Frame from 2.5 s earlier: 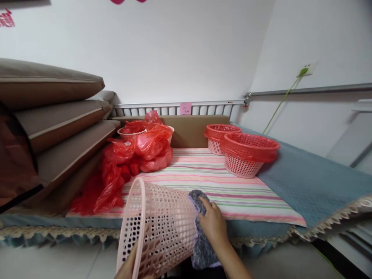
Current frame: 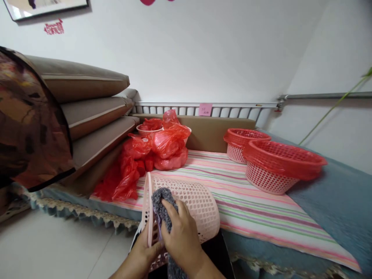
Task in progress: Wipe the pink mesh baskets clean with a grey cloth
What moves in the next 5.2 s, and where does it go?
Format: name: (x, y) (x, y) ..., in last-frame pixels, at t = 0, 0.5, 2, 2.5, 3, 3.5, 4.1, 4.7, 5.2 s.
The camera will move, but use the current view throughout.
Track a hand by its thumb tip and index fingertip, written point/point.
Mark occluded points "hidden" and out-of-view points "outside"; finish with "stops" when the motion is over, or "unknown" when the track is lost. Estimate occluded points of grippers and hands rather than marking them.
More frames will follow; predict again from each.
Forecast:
pink mesh basket: (180, 215) (176, 219) (174, 220) (176, 211) (176, 216) (181, 214) (174, 223) (181, 219) (177, 226)
grey cloth with purple trim: (165, 215) (212, 226) (210, 224) (162, 211) (212, 224) (154, 210) (211, 227) (153, 203) (217, 232)
left hand: (167, 237)/(166, 213) (167, 253)/(167, 219) (170, 236)/(163, 206) (160, 243)/(159, 219) (165, 227)/(159, 201) (165, 232)/(158, 205) (167, 230)/(159, 201) (156, 237)/(150, 210) (167, 253)/(166, 217)
right hand: (168, 222)/(161, 201) (215, 211)/(213, 195) (214, 206)/(212, 189) (171, 217)/(164, 193) (216, 212)/(212, 195) (157, 221)/(148, 196) (215, 213)/(210, 195) (157, 217)/(148, 194) (219, 218)/(212, 200)

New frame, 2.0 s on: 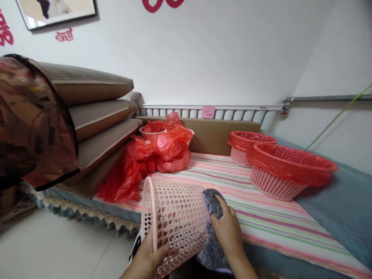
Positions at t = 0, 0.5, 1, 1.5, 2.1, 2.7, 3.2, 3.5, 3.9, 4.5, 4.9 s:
pink mesh basket: (176, 223) (178, 214) (178, 219) (183, 217) (176, 226) (183, 222) (179, 229) (180, 230) (184, 227) (167, 234) (180, 232)
grey cloth with purple trim: (213, 229) (164, 213) (215, 229) (156, 212) (214, 232) (155, 204) (220, 238) (194, 227) (167, 220) (204, 241) (166, 225)
left hand: (172, 239)/(166, 209) (161, 246)/(161, 222) (167, 230)/(161, 203) (167, 235)/(160, 207) (169, 233)/(162, 204) (157, 240)/(152, 212) (169, 257)/(168, 219) (170, 245)/(166, 212) (163, 252)/(162, 220) (170, 247)/(169, 217) (161, 251)/(165, 222)
right hand: (217, 210)/(215, 193) (173, 220)/(166, 196) (219, 217)/(215, 199) (159, 223)/(150, 197) (218, 218)/(213, 199) (159, 219)/(150, 195) (222, 223)/(215, 204) (197, 219)/(189, 199) (176, 224)/(167, 199) (204, 222)/(197, 203) (165, 217)/(158, 193)

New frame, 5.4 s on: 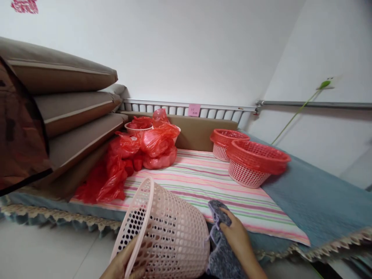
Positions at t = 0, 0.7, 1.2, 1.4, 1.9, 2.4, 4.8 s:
pink mesh basket: (164, 234) (151, 231) (160, 233) (163, 233) (167, 230) (171, 224) (169, 227)
grey cloth with purple trim: (220, 240) (182, 226) (180, 230) (183, 213) (169, 231) (222, 242) (223, 243)
left hand: (145, 261)/(151, 230) (165, 246)/(166, 208) (161, 243)/(161, 214) (158, 252)/(160, 222) (151, 247)/(154, 227) (135, 242)/(134, 217) (139, 238)/(140, 223)
right hand: (223, 222)/(220, 207) (180, 217)/(184, 198) (179, 202)/(180, 195) (180, 195)/(180, 193) (173, 213)/(170, 205) (221, 216)/(222, 213) (226, 212)/(223, 209)

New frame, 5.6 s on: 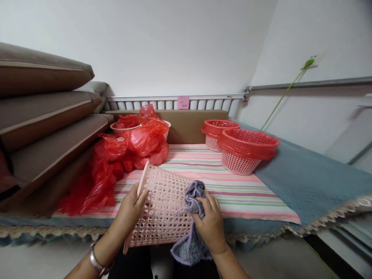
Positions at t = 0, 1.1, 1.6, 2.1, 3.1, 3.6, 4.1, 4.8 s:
pink mesh basket: (163, 209) (162, 211) (165, 216) (168, 189) (157, 200) (159, 192) (152, 186) (151, 196)
grey cloth with purple trim: (193, 225) (204, 223) (199, 213) (195, 205) (190, 212) (187, 196) (177, 189) (188, 197)
left hand: (147, 190)/(147, 185) (143, 185)/(145, 190) (133, 196)/(132, 201) (142, 168)/(142, 169) (142, 163)/(141, 162) (154, 155)/(150, 162) (138, 164)/(134, 171) (126, 182)/(124, 186)
right hand: (194, 208)/(195, 199) (206, 194)/(206, 190) unknown

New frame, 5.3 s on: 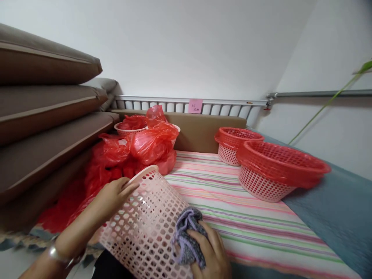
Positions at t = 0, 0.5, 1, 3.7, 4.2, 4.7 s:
pink mesh basket: (148, 227) (150, 239) (162, 218) (152, 211) (146, 211) (145, 218)
grey cloth with purple trim: (189, 236) (206, 253) (214, 227) (202, 207) (192, 207) (197, 214)
left hand: (140, 185)/(131, 195) (124, 210)/(116, 219) (126, 210)/(122, 211) (128, 211)/(130, 212) (127, 194)/(127, 191) (120, 210)/(123, 210)
right hand: (195, 251)/(189, 234) (197, 218)/(196, 214) (209, 202)/(207, 194) (199, 194)/(197, 190) (193, 204)/(190, 196) (191, 193)/(187, 189)

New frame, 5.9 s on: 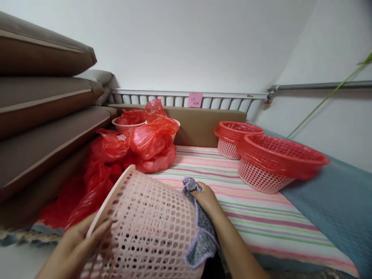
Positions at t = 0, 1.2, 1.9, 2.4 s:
pink mesh basket: (145, 229) hidden hidden (155, 240)
grey cloth with purple trim: (199, 223) (190, 214) (192, 226) (194, 202)
right hand: (192, 189)/(189, 186) (186, 182)/(183, 177) (187, 208)/(186, 203) (198, 172)/(199, 167)

